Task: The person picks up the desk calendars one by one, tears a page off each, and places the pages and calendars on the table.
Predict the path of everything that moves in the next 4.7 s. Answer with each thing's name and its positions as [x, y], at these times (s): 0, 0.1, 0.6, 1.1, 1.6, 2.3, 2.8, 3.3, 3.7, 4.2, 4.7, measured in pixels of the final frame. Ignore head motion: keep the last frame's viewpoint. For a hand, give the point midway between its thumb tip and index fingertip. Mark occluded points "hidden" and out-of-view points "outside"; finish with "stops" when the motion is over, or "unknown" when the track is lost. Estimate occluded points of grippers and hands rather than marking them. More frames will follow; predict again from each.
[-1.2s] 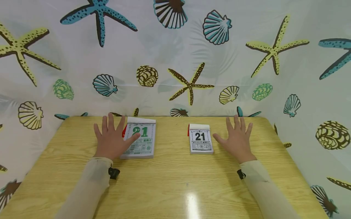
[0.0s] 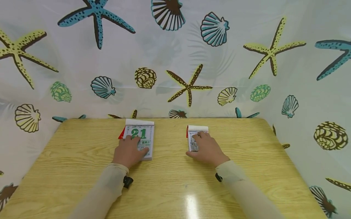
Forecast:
small tear-off calendar with black print: [197, 138] [198, 138] [198, 138] [206, 137] [221, 135] [225, 137] stops
large tear-off calendar with green print: [138, 139] [138, 139] [138, 139] [138, 139] [138, 139] [138, 139] [138, 140] [157, 149] [173, 156] [177, 158] [177, 158]
thin calendar page with green 21: [138, 141] [138, 141] [138, 141] [138, 141] [138, 141] [138, 141] [138, 141] [157, 150] [173, 157] [177, 159] [177, 159]
left hand: [138, 139] [138, 140] [138, 141] [138, 141] [139, 142] [119, 126] [123, 130] [139, 139] [152, 144] [153, 136] [157, 134]
right hand: [180, 141] [179, 143] [180, 143] [188, 141] [201, 139] [203, 142] [201, 141] [197, 144] [188, 145] [184, 141] [179, 134]

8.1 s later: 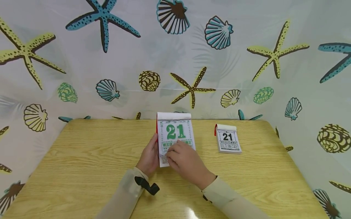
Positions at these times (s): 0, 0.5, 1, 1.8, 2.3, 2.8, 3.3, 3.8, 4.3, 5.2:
thin calendar page with green 21: [176, 141] [174, 138] [175, 137] [175, 138] [175, 136] [176, 135] [176, 135] [177, 135] [180, 137] [184, 140]
left hand: [154, 128] [152, 128] [156, 133] [158, 134] [159, 130] [159, 130] [158, 130] [158, 130] [160, 130] [163, 132]
right hand: [159, 153] [160, 145] [164, 139] [164, 140] [163, 136] [163, 135] [160, 130] [161, 132] [163, 134] [169, 133]

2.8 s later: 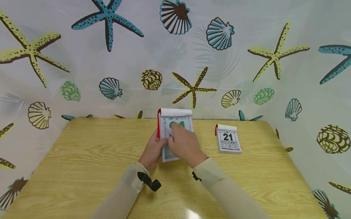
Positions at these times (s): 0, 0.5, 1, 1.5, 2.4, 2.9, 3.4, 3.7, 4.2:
large tear-off calendar with green print: [177, 135] [176, 135] [176, 136] [178, 138] [180, 140] stops
thin calendar page with green 21: [177, 134] [177, 134] [178, 134] [181, 136] [185, 139] stops
left hand: [160, 128] [159, 129] [159, 129] [161, 128] [164, 131] stops
right hand: [164, 133] [161, 129] [162, 131] [164, 132] [170, 132] [171, 133] [168, 132] [169, 132] [170, 128]

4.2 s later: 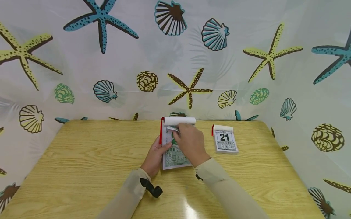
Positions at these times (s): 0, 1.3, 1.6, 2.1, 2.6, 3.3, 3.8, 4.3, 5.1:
thin calendar page with green 21: [184, 141] [186, 142] [186, 143] [187, 145] [188, 146] [188, 147] [189, 147] stops

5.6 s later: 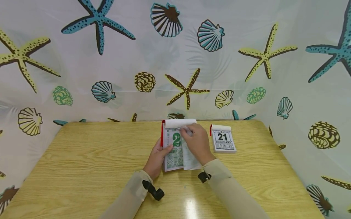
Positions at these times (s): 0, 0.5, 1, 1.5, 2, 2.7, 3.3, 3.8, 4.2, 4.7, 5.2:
thin calendar page with green 21: [189, 150] [191, 150] [191, 149] [190, 149] [190, 142] [192, 144] [192, 139] [187, 148] [188, 149] [190, 148] [191, 148]
right hand: [171, 127] [173, 128] [173, 128] [173, 129] [174, 130] [177, 128] [178, 126] [181, 126] stops

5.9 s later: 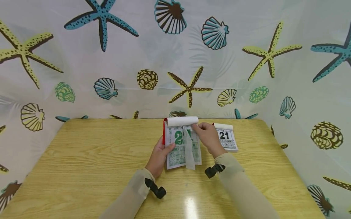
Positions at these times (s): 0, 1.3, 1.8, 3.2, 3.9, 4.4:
thin calendar page with green 21: [191, 146] [188, 145] [190, 146] [192, 147] [183, 147] [189, 146]
right hand: [183, 127] [181, 123] [181, 124] [178, 127] stops

